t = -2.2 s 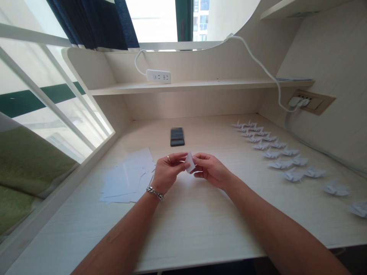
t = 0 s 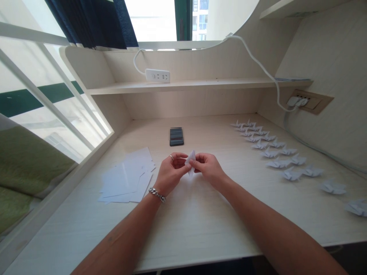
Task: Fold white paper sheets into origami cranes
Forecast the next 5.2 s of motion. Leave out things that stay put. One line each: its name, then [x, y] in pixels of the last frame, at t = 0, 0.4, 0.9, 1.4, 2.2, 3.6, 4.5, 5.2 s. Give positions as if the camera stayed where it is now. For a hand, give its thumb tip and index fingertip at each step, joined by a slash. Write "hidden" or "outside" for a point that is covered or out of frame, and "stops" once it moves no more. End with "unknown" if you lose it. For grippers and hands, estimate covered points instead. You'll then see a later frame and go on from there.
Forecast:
partly folded white origami paper: [191, 162] [190, 163] [192, 168] [187, 162] [193, 159] [184, 160] [194, 156] [193, 162]
left hand: [194, 166]/[187, 158] [195, 169]/[189, 161] [197, 168]/[192, 173] [190, 159]/[188, 165] [193, 161]/[191, 166] [191, 161]/[182, 157] [193, 161]/[188, 164] [191, 159]/[189, 164]
right hand: [187, 160]/[190, 164] [188, 159]/[190, 162] [192, 155]/[194, 160] [187, 159]/[190, 165] [192, 156]/[194, 157] [188, 160]/[185, 158] [194, 152]/[192, 157] [189, 159]/[192, 162]

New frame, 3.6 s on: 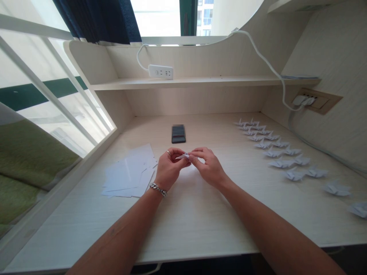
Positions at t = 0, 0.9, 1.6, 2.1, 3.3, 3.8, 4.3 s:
partly folded white origami paper: [185, 157] [195, 153] [194, 159] [191, 158] stops
left hand: [192, 158]/[183, 154] [194, 159]/[189, 161] [193, 156]/[191, 161] [190, 156]/[189, 162] [185, 152]/[182, 155] [192, 158]/[187, 161] [191, 157]/[186, 160]
right hand: [189, 157]/[186, 155] [196, 150]/[194, 154] [190, 156]/[193, 160] [189, 157]/[192, 163] [190, 164]/[190, 161] [191, 157]/[194, 158] [192, 155]/[193, 155]

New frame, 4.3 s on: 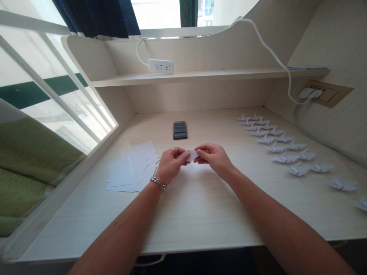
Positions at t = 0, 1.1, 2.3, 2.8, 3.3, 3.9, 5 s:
right hand: [194, 151]/[195, 151] [193, 153]/[192, 149] stops

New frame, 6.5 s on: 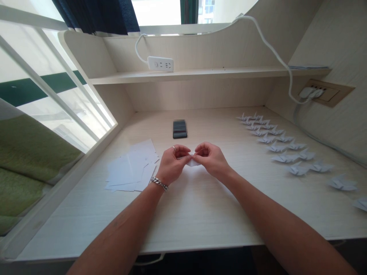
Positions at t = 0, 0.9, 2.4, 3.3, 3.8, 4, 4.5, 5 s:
right hand: [192, 157]/[196, 152] [197, 158]/[197, 152] [203, 149]/[204, 146] [193, 153]/[193, 153] [193, 158]/[192, 156] [193, 158]/[193, 155] [193, 155]/[193, 155] [193, 154]/[193, 153]

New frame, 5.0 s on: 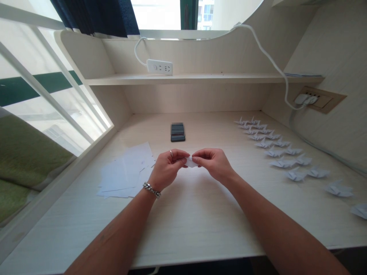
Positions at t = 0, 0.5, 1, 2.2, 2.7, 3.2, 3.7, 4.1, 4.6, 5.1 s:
left hand: [190, 160]/[189, 157] [192, 159]/[189, 158] [188, 157]/[188, 151] [188, 159]/[187, 161] [188, 161]/[188, 164] [189, 163]/[189, 166] [187, 166]/[188, 170] [190, 162]/[189, 163] [191, 162]/[188, 158] [192, 166]/[188, 154]
right hand: [192, 159]/[192, 158] [190, 159]/[190, 160] [192, 159]/[192, 156] [193, 159]/[192, 162] [198, 164]/[196, 168] [193, 164]/[192, 168] [198, 165]/[196, 169] [196, 161]/[196, 165] [194, 163]/[194, 168] [193, 159]/[193, 165]

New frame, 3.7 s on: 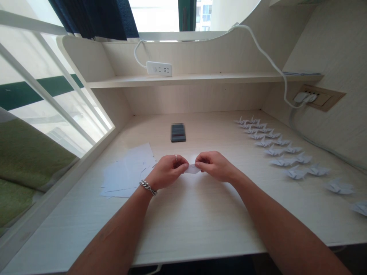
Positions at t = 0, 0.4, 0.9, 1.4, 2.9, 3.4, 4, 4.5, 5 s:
partly folded white origami paper: [192, 168] [193, 164] [190, 165] [189, 162] [189, 157] [189, 158] [191, 165] stops
left hand: [187, 166]/[188, 169] [190, 161]/[189, 162] [191, 162]/[188, 158] [192, 166]/[188, 154] [190, 159]/[188, 155] [191, 160]/[189, 157] [192, 163]/[190, 161] stops
right hand: [197, 165]/[196, 168] [196, 161]/[196, 165] [194, 163]/[194, 168] [193, 159]/[193, 164] [191, 159]/[191, 154] [191, 160]/[192, 157] [191, 163]/[190, 161] stops

